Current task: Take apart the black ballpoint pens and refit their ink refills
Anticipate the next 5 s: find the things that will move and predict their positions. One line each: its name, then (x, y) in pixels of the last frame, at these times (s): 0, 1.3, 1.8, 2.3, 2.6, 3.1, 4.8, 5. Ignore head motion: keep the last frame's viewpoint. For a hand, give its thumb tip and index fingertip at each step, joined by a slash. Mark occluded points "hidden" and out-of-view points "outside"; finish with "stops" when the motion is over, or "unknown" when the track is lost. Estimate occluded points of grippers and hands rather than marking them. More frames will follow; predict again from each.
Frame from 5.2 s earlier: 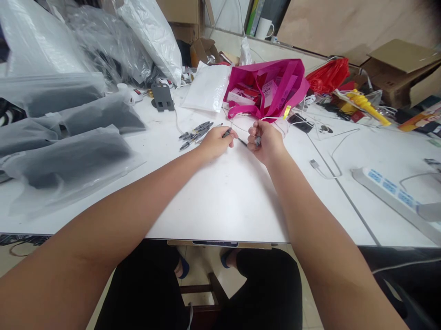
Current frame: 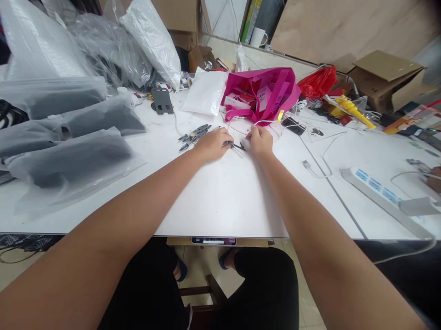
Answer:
black ballpoint pen: (227, 143) hidden (232, 130) (242, 133) (240, 138) (239, 141) hidden hidden
left hand: (230, 145)/(233, 145) (232, 144)/(237, 149) (232, 133)/(239, 118) (231, 140)/(236, 138) (233, 147)/(236, 150) (232, 146)/(235, 150) (230, 116)/(231, 129) (225, 112)/(234, 128)
right hand: (253, 126)/(248, 137) (258, 124)/(253, 130) (239, 120)/(240, 129) (249, 135)/(251, 134) (247, 139)/(249, 136) (246, 135)/(246, 136) (229, 117)/(228, 136) (222, 127)/(225, 140)

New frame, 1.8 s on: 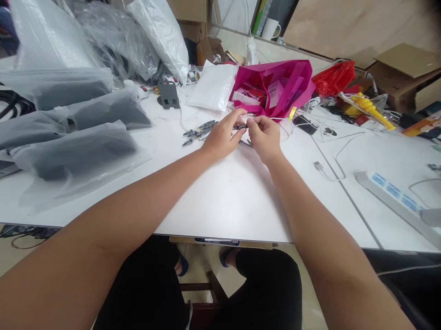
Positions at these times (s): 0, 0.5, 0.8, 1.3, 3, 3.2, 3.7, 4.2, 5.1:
black ballpoint pen: (240, 126) (251, 130) (248, 135) (247, 139) hidden hidden hidden hidden hidden
black ballpoint pen with grey grip: hidden hidden hidden hidden (238, 129) (236, 135) (230, 130) (228, 128) (236, 123)
left hand: (240, 131)/(248, 115) (238, 137)/(244, 135) (240, 145)/(244, 149) (240, 144)/(243, 149) (239, 111)/(240, 126) (234, 107)/(242, 125) (229, 100)/(237, 116) (225, 100)/(230, 119) (234, 111)/(233, 120)
right hand: (248, 116)/(248, 126) (257, 133)/(260, 132) (255, 137)/(257, 134) (255, 132)/(255, 133) (238, 113)/(236, 133) (231, 123)/(233, 137) (231, 129)/(232, 140) (224, 132)/(225, 143) (233, 131)/(232, 141)

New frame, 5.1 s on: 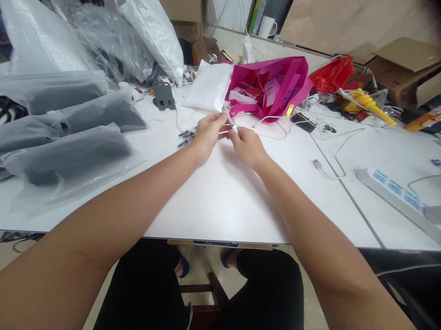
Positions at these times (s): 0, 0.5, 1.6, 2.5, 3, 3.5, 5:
black ballpoint pen with grey grip: (232, 123) (228, 119) (230, 114) (227, 114) (227, 114) (222, 113) (217, 114)
left hand: (229, 110)/(228, 120) (222, 120)/(221, 122) (225, 119)/(221, 127) (234, 116)/(231, 123) (236, 119)/(234, 124) (236, 115)/(227, 127) (230, 110)/(226, 121)
right hand: (229, 130)/(229, 141) (228, 130)/(229, 141) (231, 117)/(228, 138) (228, 120)/(226, 139) stops

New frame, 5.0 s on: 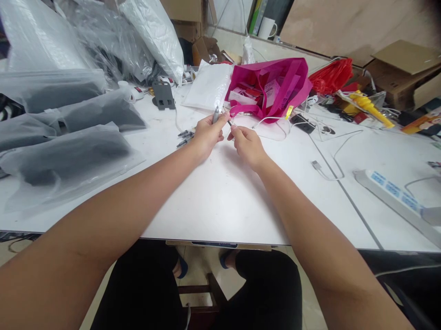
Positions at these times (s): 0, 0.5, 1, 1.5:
left hand: (230, 110)/(226, 122) (231, 107)/(230, 121) (220, 106)/(223, 117) (226, 112)/(228, 122)
right hand: (230, 122)/(229, 140) (228, 125)/(226, 133) (230, 129)/(229, 138) (231, 135)/(240, 143)

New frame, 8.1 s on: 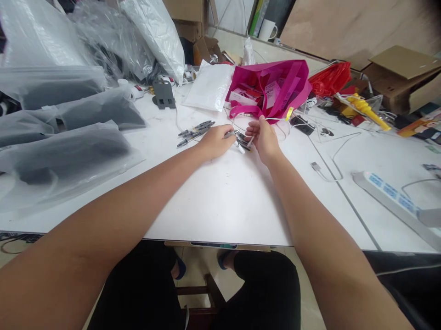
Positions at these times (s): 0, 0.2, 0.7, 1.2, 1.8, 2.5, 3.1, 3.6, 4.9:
right hand: (263, 107)/(249, 125) (263, 108)/(249, 123) (258, 118)/(252, 124) (237, 139)/(234, 138) (243, 145)/(243, 149) (240, 149)/(241, 151) (241, 143)/(243, 145) (231, 132)/(237, 138) (242, 133)/(245, 129)

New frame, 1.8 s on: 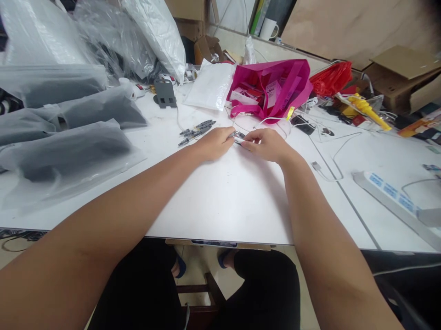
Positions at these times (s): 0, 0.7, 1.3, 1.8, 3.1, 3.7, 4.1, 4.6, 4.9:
left hand: (233, 139)/(232, 144) (236, 138)/(233, 144) (236, 136)/(232, 142) (235, 139)/(239, 142) (232, 144)/(230, 138) (228, 142)/(229, 138) (227, 141)/(229, 138) (206, 117)/(206, 117) (207, 131)/(200, 129)
right hand: (244, 144)/(244, 148) (241, 148)/(242, 150) (242, 142)/(244, 144) (232, 131)/(238, 137) (243, 132)/(246, 129) (234, 146)/(240, 127) (234, 144)/(240, 129) (237, 136)/(243, 127) (244, 130)/(248, 125)

